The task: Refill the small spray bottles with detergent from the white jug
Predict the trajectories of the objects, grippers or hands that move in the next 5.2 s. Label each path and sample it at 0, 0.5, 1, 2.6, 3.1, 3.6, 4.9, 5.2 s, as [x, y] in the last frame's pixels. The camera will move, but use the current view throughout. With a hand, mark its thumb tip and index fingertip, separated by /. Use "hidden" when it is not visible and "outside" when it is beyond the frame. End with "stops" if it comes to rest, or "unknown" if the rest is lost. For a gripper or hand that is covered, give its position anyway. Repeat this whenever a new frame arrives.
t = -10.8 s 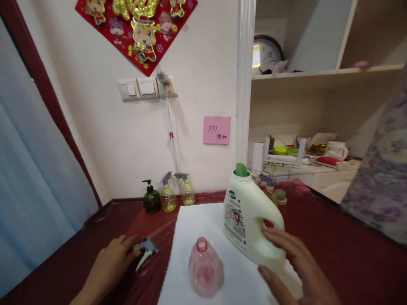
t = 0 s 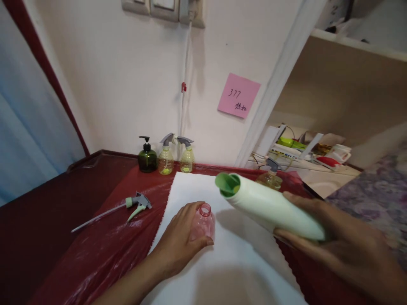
pink spray bottle: [202, 225] [205, 221] [205, 225] [201, 230] [201, 229] [201, 228] [208, 236] [205, 240]
gray and mint spray head: [139, 203] [139, 203] [139, 203] [141, 181] [178, 141] hidden [204, 208] [204, 211]
left hand: [207, 238]/[206, 206] [208, 229]/[200, 200] [202, 225]/[192, 188] [144, 181]/[140, 172] [189, 147]/[183, 127] unknown

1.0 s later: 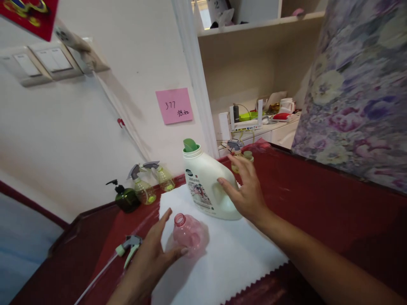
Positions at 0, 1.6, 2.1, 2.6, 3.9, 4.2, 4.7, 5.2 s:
pink spray bottle: [189, 236] [188, 242] [188, 241] [188, 241] [188, 246] [182, 253] [176, 260] [179, 260]
gray and mint spray head: [130, 246] [116, 230] [80, 203] hidden [182, 222] [178, 226] [180, 216] [180, 216]
left hand: [182, 239]/[169, 209] [117, 229]/[115, 222] [101, 198]/[107, 176] unknown
right hand: [221, 179]/[225, 159] [190, 263]/[188, 219] [190, 264]/[188, 219] [190, 266]/[187, 219] [192, 222]/[176, 202] [178, 220]/[165, 223] [182, 223]/[183, 225] [181, 222]/[182, 225]

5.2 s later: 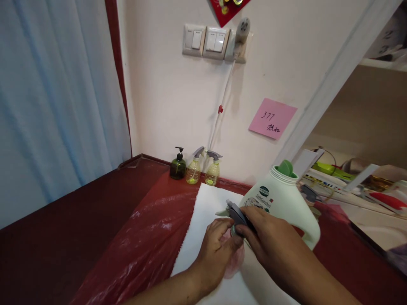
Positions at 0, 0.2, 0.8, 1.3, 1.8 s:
left hand: [247, 236]/[243, 228] [256, 243]/[239, 224] [255, 245]/[243, 222] [250, 241]/[243, 221] [245, 235]/[244, 225]

